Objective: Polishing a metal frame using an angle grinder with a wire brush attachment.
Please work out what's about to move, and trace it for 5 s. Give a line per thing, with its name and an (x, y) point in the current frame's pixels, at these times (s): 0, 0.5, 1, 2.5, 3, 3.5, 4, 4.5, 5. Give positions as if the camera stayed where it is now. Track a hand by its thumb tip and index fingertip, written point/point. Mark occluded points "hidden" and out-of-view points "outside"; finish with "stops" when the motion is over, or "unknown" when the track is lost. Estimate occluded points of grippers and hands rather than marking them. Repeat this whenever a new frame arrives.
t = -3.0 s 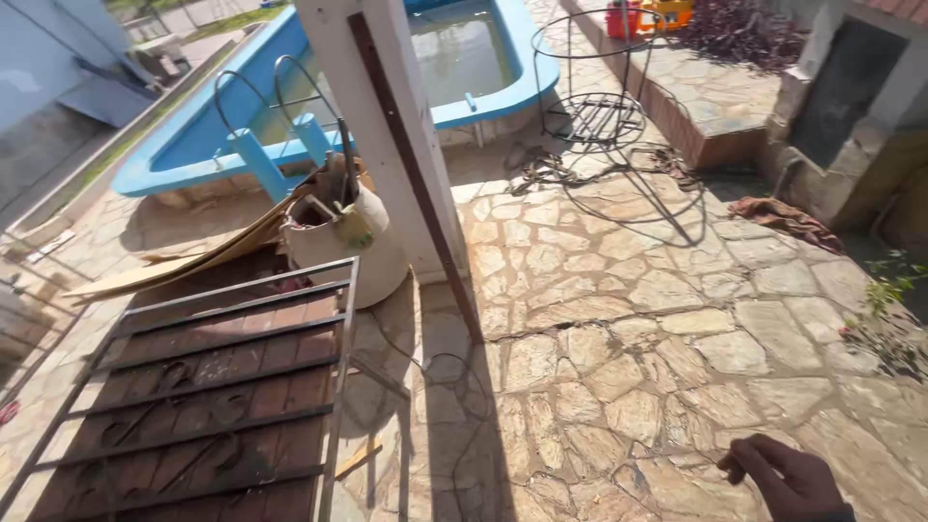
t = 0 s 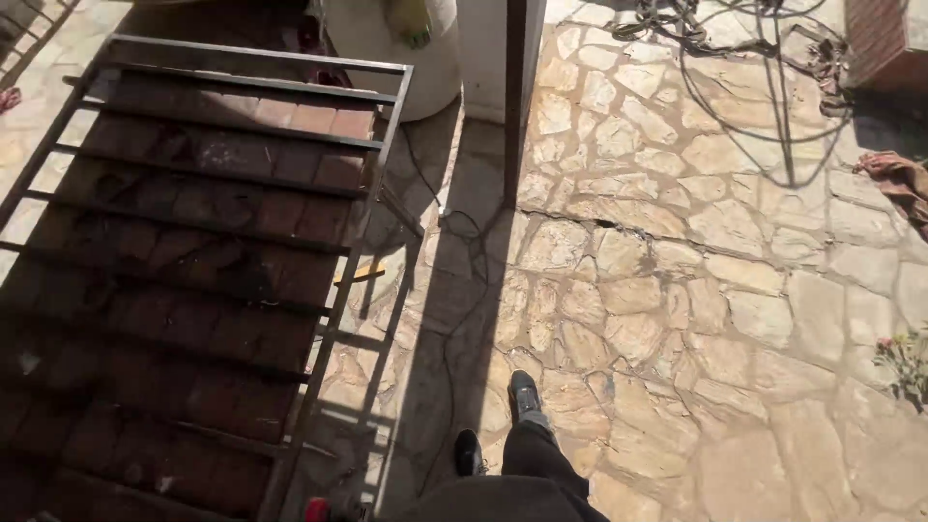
yellow angle grinder with red wire cup brush: hidden hidden (417, 493) (302, 502) (248, 418) (256, 403) (254, 403) (242, 403) (228, 405)

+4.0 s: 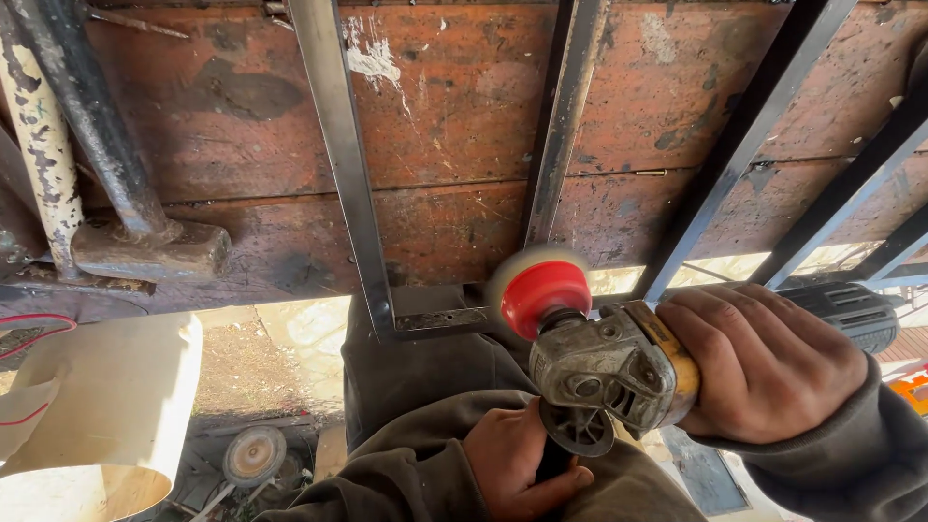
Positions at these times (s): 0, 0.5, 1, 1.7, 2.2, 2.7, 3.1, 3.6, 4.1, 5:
yellow angle grinder with red wire cup brush: (655, 360) (663, 353) (670, 346) (682, 340) (687, 327) (710, 311) (723, 297) (722, 288) (738, 280) (773, 250)
left hand: (581, 482)/(571, 416) (584, 482)/(582, 405) (582, 483)/(589, 418) (610, 472)/(622, 420) (626, 458)/(643, 418) (643, 457)/(660, 419) (638, 457)/(654, 419) (649, 441)/(669, 389) (642, 443)/(668, 387) (663, 430)/(676, 376)
right hand: (638, 349)/(671, 306) (643, 343)/(686, 291) (644, 326)/(691, 276) (669, 317)/(720, 259) (673, 301)/(734, 240) (690, 284)/(761, 227) (701, 278)/(769, 204) (700, 262)/(759, 187) (700, 244)/(777, 164) (726, 206)/(806, 133)

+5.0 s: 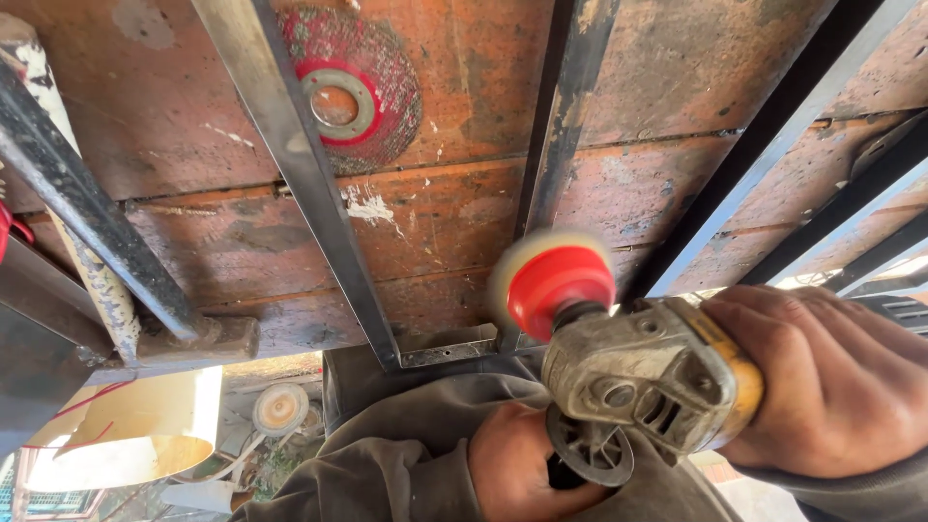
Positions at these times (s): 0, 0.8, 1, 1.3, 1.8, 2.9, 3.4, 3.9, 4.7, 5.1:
yellow angle grinder with red wire cup brush: (693, 370) (710, 352) (710, 357) (725, 339) (722, 350) (763, 329) (733, 348) (738, 351) (823, 282) (828, 282)
left hand: (608, 489)/(622, 444) (615, 483)/(623, 443) (609, 483)/(621, 434) (613, 483)/(625, 421) (619, 487)/(622, 442) (671, 491)/(681, 413) (637, 486)/(634, 431) (643, 516)/(654, 428) (697, 482)/(678, 432) (662, 484)/(654, 397)
right hand: (651, 352)/(714, 304) (663, 331)/(737, 291) (666, 331)/(736, 287) (679, 317)/(742, 274) (694, 315)/(757, 276) (714, 316)/(803, 261) (698, 321)/(807, 264) (697, 337)/(806, 258) (785, 268)/(900, 173) (783, 251)/(917, 184)

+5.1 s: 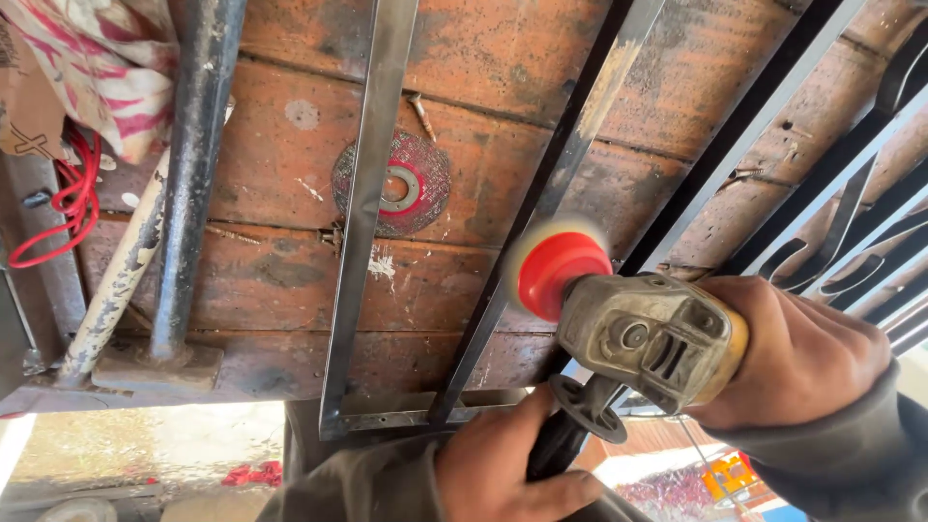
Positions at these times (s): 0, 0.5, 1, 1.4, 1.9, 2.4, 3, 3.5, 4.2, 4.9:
yellow angle grinder with red wire cup brush: (682, 336) (686, 332) (718, 303) (707, 324) (762, 253) (876, 129) (841, 175) outside (879, 112) (846, 149)
left hand: (594, 481)/(583, 427) (539, 454)/(570, 418) (578, 464)/(617, 407) (576, 466)/(614, 415) (600, 438)/(630, 353) (645, 393)/(675, 282) (631, 361)/(696, 262) (666, 309)/(738, 174) (640, 410)/(722, 325) (669, 433)/(753, 382)
right hand: (659, 321)/(714, 284) (657, 327)/(713, 285) (659, 332)/(742, 260) (657, 345)/(746, 280) (676, 300)/(789, 224) (728, 232)/(872, 142) (748, 240)/(908, 136) (826, 148)/outside (769, 213)/(913, 103) (776, 232)/(856, 116)

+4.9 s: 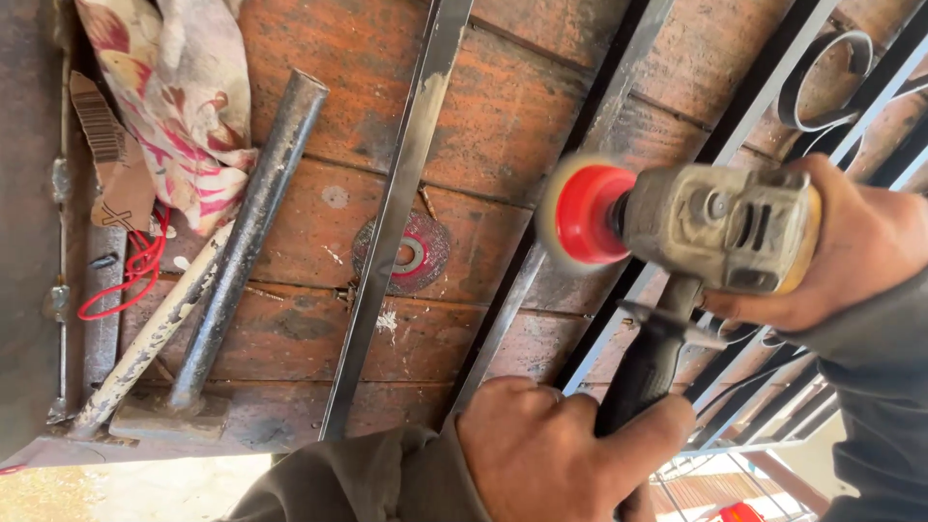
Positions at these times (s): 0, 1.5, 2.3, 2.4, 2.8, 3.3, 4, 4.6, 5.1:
yellow angle grinder with red wire cup brush: (747, 228) (751, 209) (746, 208) (733, 237) (694, 270) (704, 276) (690, 287) (691, 295) (660, 347)
left hand: (636, 447)/(693, 400) (676, 476)/(696, 432) (657, 490)/(668, 455) (663, 506)/(669, 459) outside/(610, 514) outside/(616, 517) outside outside outside/(554, 505)
right hand: (712, 288)/(758, 201) (726, 268)/(774, 164) (720, 284)/(757, 190) (722, 291)/(756, 191) (670, 345)/(702, 240) (676, 339)/(720, 250) (670, 346)/(719, 253) (655, 353)/(708, 276) (630, 374)/(699, 305)

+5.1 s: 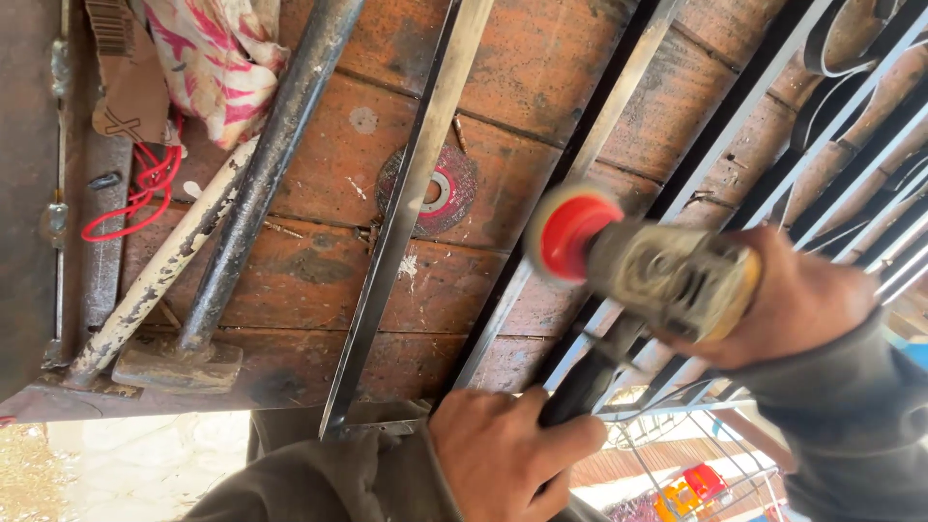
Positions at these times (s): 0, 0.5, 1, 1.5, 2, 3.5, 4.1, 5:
yellow angle grinder with red wire cup brush: (693, 283) (668, 297) (729, 262) (715, 279) (710, 270) (585, 387) (584, 406) outside
left hand: (565, 466)/(590, 437) (539, 460)/(571, 441) (554, 429)/(622, 379) (571, 393)/(611, 323) (574, 371)/(609, 299) (476, 516)/(507, 456) outside/(542, 511) outside
right hand: (655, 315)/(728, 243) (626, 328)/(702, 267) (654, 314)/(758, 268) (640, 322)/(727, 284) (649, 317)/(748, 282) (558, 410)/(634, 365) (566, 426)/(610, 374) outside

